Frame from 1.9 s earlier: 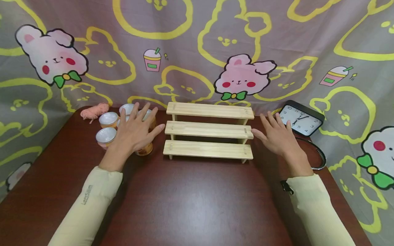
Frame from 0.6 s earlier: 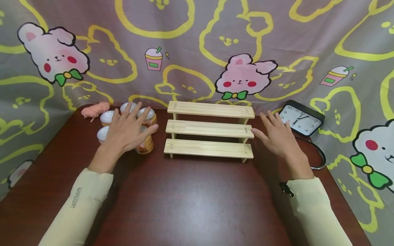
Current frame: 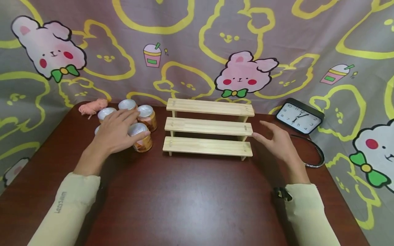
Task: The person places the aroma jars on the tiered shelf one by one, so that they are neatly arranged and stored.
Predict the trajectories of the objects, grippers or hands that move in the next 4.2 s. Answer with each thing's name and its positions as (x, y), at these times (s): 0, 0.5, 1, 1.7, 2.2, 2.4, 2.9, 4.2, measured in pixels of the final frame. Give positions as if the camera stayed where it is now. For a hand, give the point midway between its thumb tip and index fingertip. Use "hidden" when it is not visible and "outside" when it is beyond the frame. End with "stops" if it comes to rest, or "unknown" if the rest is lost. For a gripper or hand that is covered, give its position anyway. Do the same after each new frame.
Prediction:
orange aroma jar with silver lid: (140, 138) (140, 138) (140, 138) (141, 132) (143, 126) (145, 124) (154, 120) (184, 115)
left hand: (143, 123) (140, 133) (139, 132) (140, 128) (142, 118) (145, 117) (153, 112) (185, 107)
right hand: (257, 127) (252, 139) (249, 147) stops

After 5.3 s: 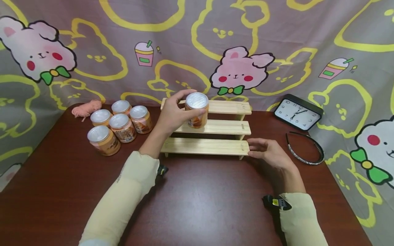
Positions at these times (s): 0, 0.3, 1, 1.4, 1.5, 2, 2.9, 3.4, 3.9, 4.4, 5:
orange aroma jar with silver lid: (197, 111) (201, 108) (217, 102) (222, 99) (223, 99) (226, 96) (233, 95) stops
left hand: (200, 101) (205, 99) (222, 91) (227, 88) (229, 88) (231, 86) (238, 84) (238, 83) (235, 84) (221, 83) (196, 84)

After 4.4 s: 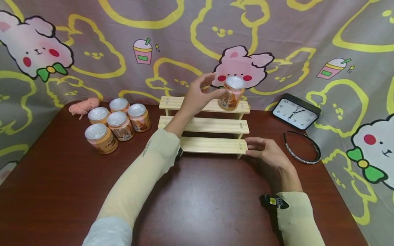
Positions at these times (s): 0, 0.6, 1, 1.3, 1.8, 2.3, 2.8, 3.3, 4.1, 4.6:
left hand: (220, 82) (195, 83) (176, 83) (168, 86) (151, 91) (134, 96) (117, 105) (108, 112) (105, 129) (101, 133)

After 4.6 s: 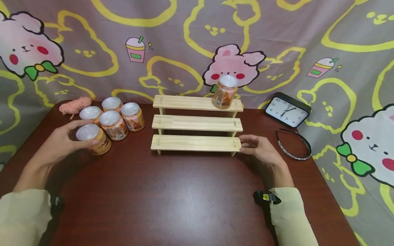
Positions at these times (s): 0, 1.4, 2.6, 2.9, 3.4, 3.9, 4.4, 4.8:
orange aroma jar with silver lid: (94, 139) (107, 134) (131, 120) (138, 116) (150, 109) (160, 102) (170, 97) (173, 94)
left hand: (94, 133) (104, 123) (129, 109) (138, 105) (151, 98) (162, 91) (174, 86) (175, 83)

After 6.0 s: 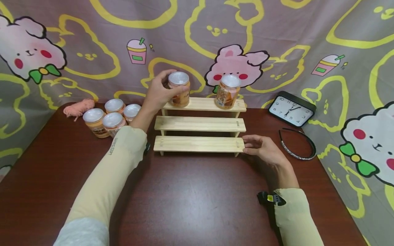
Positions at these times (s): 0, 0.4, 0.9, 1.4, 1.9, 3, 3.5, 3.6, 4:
left hand: (182, 79) (182, 80) (177, 80) (163, 85) (141, 88) (94, 98) (86, 108) (86, 109) (93, 113)

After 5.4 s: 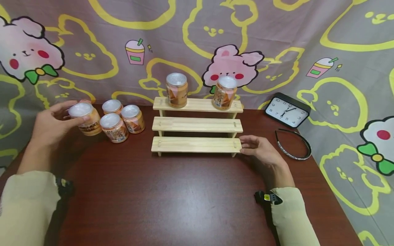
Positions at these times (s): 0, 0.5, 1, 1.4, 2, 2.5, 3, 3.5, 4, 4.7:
orange aroma jar with silver lid: (86, 119) (81, 111) (99, 110) (112, 110) (141, 114) (159, 117) (174, 119) (189, 119) (204, 119) (217, 118)
left hand: (82, 109) (76, 100) (93, 99) (107, 99) (138, 103) (156, 107) (173, 110) (189, 111) (204, 111) (219, 110)

